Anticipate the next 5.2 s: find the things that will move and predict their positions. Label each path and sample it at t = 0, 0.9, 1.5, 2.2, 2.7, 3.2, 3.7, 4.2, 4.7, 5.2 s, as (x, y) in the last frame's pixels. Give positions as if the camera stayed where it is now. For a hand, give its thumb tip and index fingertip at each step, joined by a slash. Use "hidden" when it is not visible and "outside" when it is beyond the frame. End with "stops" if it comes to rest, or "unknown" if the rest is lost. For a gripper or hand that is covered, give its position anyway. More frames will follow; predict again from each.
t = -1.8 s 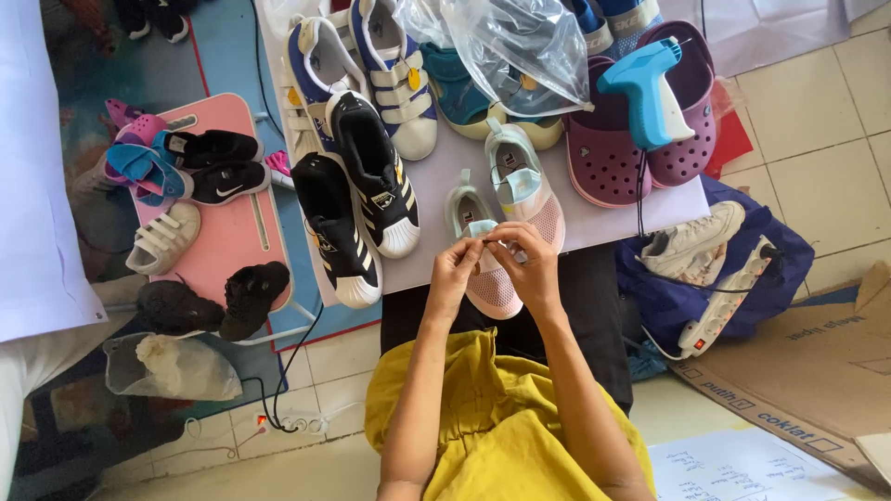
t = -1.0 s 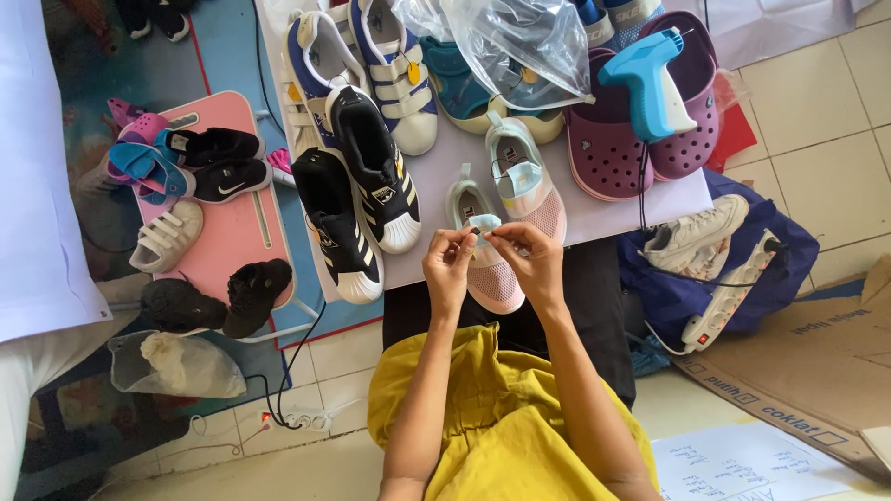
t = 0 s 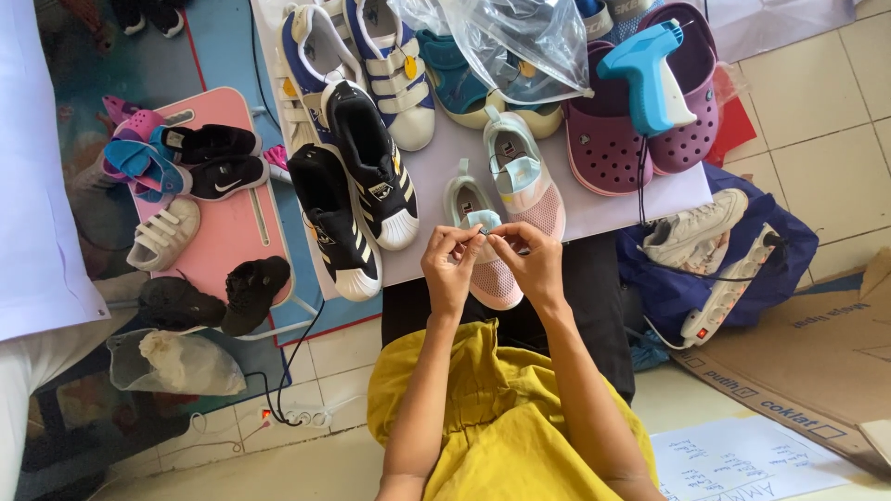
left hand: (485, 236)/(480, 225) (485, 238)/(481, 229) (484, 245)/(482, 235) (488, 253)/(486, 243) stops

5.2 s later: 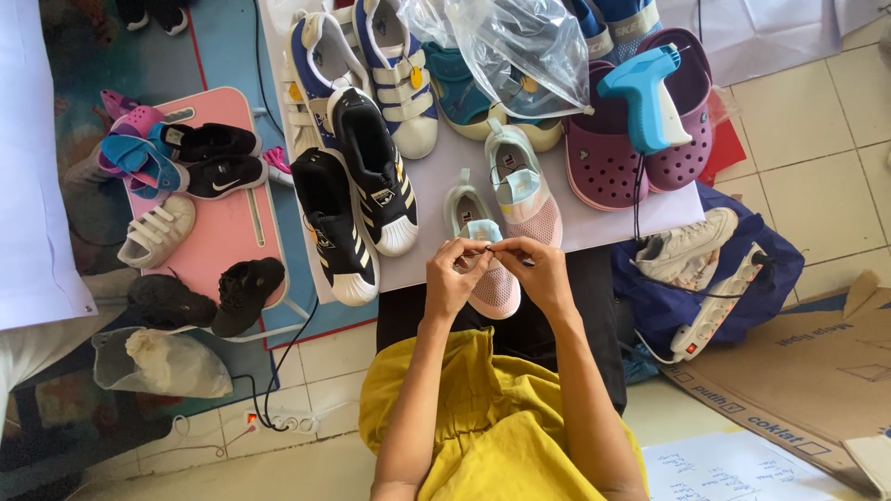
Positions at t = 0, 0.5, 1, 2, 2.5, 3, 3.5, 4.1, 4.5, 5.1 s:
small yellow tag with fastener: (487, 246) (485, 245) (482, 246) (484, 242) (472, 238) (478, 244) (473, 254) (463, 227) (460, 224) (455, 234)
left hand: (490, 255)/(487, 248) (483, 252)/(480, 244) (487, 254)/(480, 244) (481, 249)/(471, 243) (467, 238)/(459, 235) (475, 232)/(468, 229) (467, 218)/(462, 215) (453, 172)/(452, 168) (465, 192)/(465, 190) (458, 201)/(456, 205)
right hand: (495, 255)/(493, 247) (497, 254)/(493, 240) (488, 252)/(486, 247) (497, 244)/(493, 235) (478, 260)/(481, 246) (476, 261)/(484, 253) (483, 260)/(486, 252) (488, 260)/(484, 241) (490, 258)/(484, 243) (496, 262)/(489, 247)

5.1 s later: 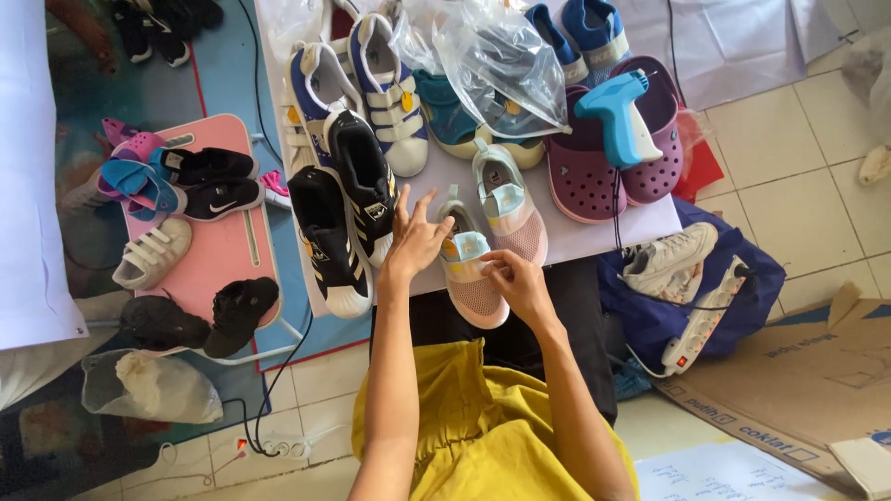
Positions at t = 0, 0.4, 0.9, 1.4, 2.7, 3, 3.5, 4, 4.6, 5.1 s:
pink and mint mesh slip-on shoe: (469, 264) (467, 260) (468, 261) (471, 253) (470, 252) (470, 252) (470, 252) (471, 255) (463, 241) (450, 214)
small yellow tag with fastener: (450, 248) hidden hidden hidden (461, 232) (464, 228) (474, 243) (428, 212) stops
left hand: (452, 215)/(451, 219) (456, 218)/(453, 234) (440, 220)/(452, 217) (451, 249)/(443, 225) (457, 242)/(462, 237) (449, 243)/(462, 232) (455, 234)/(457, 232) (450, 232)/(458, 228) (433, 229)/(443, 215) (489, 286)/(491, 280)
right hand: (490, 274)/(483, 259) (478, 306)/(495, 247) (475, 329)/(498, 254) (473, 325)/(498, 253) (460, 260)/(468, 244) (464, 245)/(469, 244) (480, 254)/(488, 254) (482, 269)/(499, 265) (465, 308)/(473, 252) (466, 286)/(464, 230)

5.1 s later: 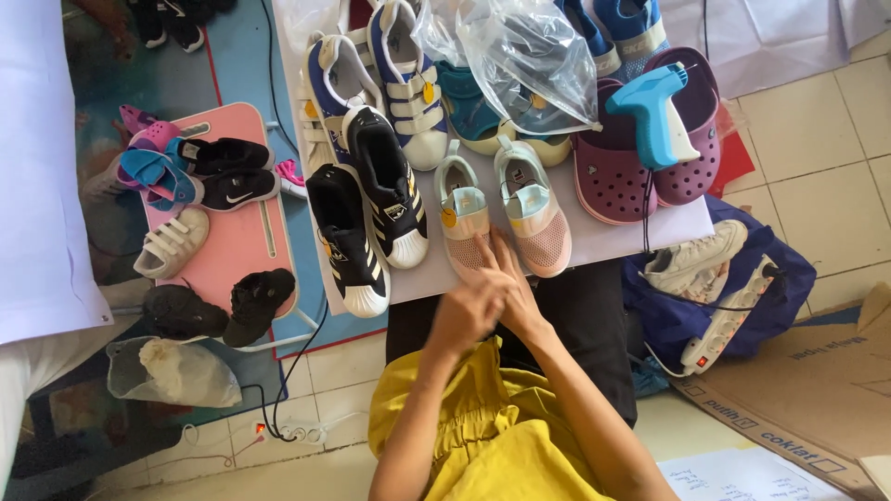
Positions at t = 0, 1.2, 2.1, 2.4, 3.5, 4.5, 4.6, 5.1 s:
left hand: (504, 293)/(506, 287) (503, 308)/(512, 306) (505, 210)/(510, 186) (516, 217)/(499, 202) (485, 197)/(484, 172) (481, 218)/(488, 206) (475, 215)/(479, 191) (444, 218)/(459, 203)
right hand: (479, 290)/(479, 235) (490, 324)/(493, 323) (480, 335)/(489, 337) (481, 331)/(488, 337) (484, 310)/(487, 317) (477, 323)/(482, 331) (477, 331)/(484, 337) (485, 331)/(494, 334)

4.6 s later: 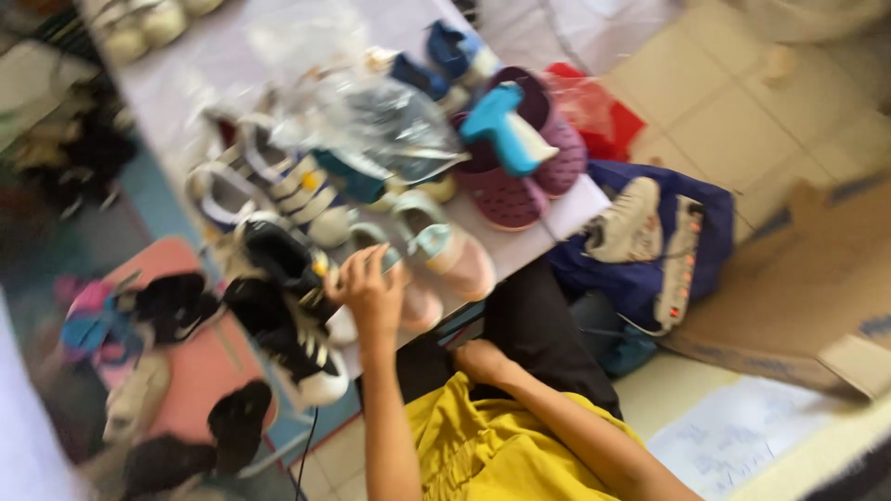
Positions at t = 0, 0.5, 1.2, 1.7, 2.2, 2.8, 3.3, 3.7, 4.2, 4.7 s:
clear plastic bag: (386, 128) (386, 128) (386, 128) (386, 128) (365, 109) (302, 85) (372, 109) (381, 123) stops
left hand: (397, 268)/(389, 247) (369, 282)/(377, 263) (378, 281)/(379, 261) (390, 190)/(340, 170) (358, 127)/(322, 132) (227, 66)/(183, 43) (360, 98)/(330, 60) (361, 149)/(303, 125) (278, 162)/(247, 149) (282, 159)/(245, 153)
right hand: (460, 362)/(468, 366) (465, 361)/(475, 360) (464, 358)/(475, 359) (464, 359)/(475, 360) (458, 354)/(466, 355) stops

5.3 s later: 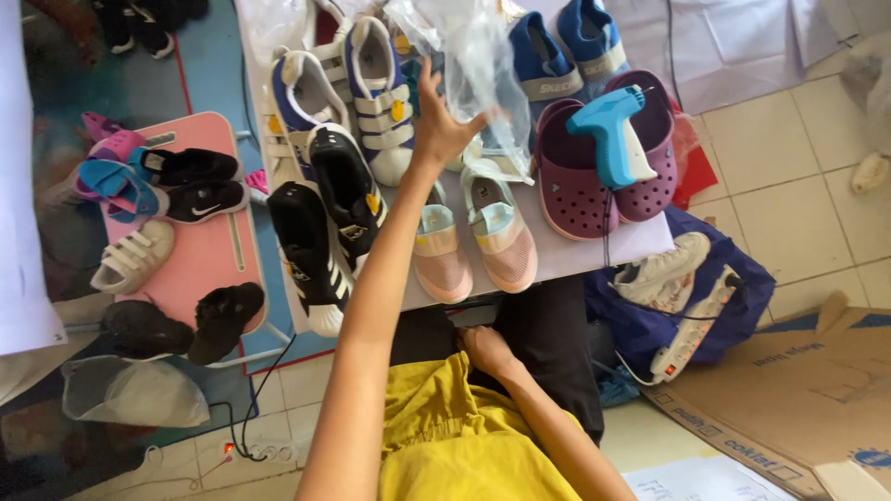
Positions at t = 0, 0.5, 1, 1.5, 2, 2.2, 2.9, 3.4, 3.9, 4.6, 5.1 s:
small yellow tag with fastener: hidden hidden (417, 232) (427, 241) (441, 224) (442, 218) (438, 220) (417, 221) (419, 207) stops
left hand: (497, 110)/(427, 57) (428, 176)/(426, 161) (429, 240)/(413, 216) (446, 244)/(430, 227) (394, 222)/(412, 203) (378, 197)/(399, 184) (420, 220)/(415, 211) (410, 179)/(414, 178) (404, 163)/(406, 168) (411, 168)/(414, 167) (413, 167)/(415, 169)
right hand: (459, 341)/(465, 339) (465, 343)/(469, 342) (457, 325)/(462, 325) (438, 248)/(435, 234) (447, 228)/(448, 219) (449, 223)/(447, 215) (444, 226)/(442, 202) (439, 237)/(440, 210) (457, 210)/(450, 197) (418, 197)/(428, 189) (427, 191)/(430, 181)

